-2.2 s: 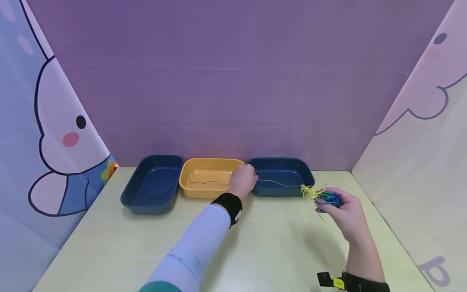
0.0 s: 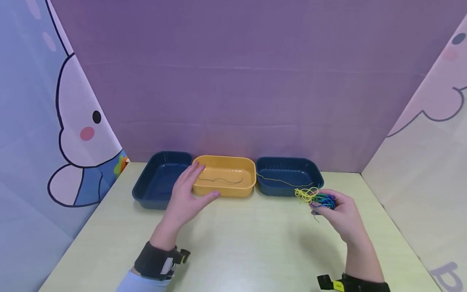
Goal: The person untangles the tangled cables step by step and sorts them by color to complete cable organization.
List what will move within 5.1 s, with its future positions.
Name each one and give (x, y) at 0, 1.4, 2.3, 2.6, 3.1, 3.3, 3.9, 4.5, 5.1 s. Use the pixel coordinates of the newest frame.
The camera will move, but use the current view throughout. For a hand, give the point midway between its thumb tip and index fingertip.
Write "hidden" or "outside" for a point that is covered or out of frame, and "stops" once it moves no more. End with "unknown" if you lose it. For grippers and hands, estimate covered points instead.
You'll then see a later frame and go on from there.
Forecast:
tangled bundle of colored cables: (320, 200) (287, 207) (277, 214) (278, 214) (281, 213) (284, 212) (290, 211) (295, 208) (306, 204)
thin yellow cable: hidden hidden (259, 212) (259, 212) (260, 211) (260, 209) (256, 205) (253, 201) (246, 189)
left hand: (211, 177) (247, 202) (252, 209) (250, 209) (247, 207) (245, 205) (237, 199) (228, 192) (205, 179)
right hand: (306, 197) (276, 205) (265, 212) (266, 213) (269, 211) (271, 210) (277, 207) (282, 204) (293, 200)

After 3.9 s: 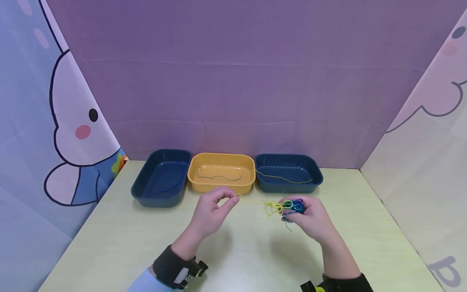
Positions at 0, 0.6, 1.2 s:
tangled bundle of colored cables: (290, 208) (294, 205) (305, 201)
thin yellow cable: (255, 202) (253, 198) (245, 187)
left hand: (236, 196) (227, 190) (204, 177)
right hand: (276, 204) (281, 201) (292, 197)

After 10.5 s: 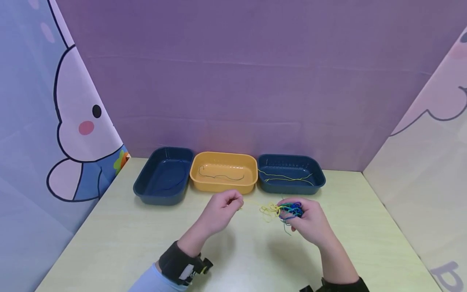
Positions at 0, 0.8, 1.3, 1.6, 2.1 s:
tangled bundle of colored cables: (288, 210) (299, 207) (305, 206) (311, 205) (324, 201)
thin yellow cable: (259, 207) (255, 199) (251, 192) (248, 187) (214, 161)
left hand: (240, 199) (230, 193) (215, 182) (205, 176) (168, 162)
right hand: (274, 206) (282, 203) (291, 202) (293, 201) (308, 196)

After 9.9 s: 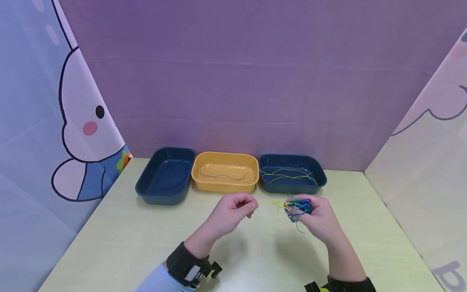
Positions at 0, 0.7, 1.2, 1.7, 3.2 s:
tangled bundle of colored cables: (299, 208) (308, 206) (314, 203) (328, 201) (323, 201)
thin yellow cable: (273, 204) (265, 192) (257, 184) (226, 166) (251, 162)
left hand: (254, 202) (233, 186) (212, 173) (182, 160) (216, 161)
right hand: (283, 202) (291, 202) (299, 199) (312, 195) (308, 195)

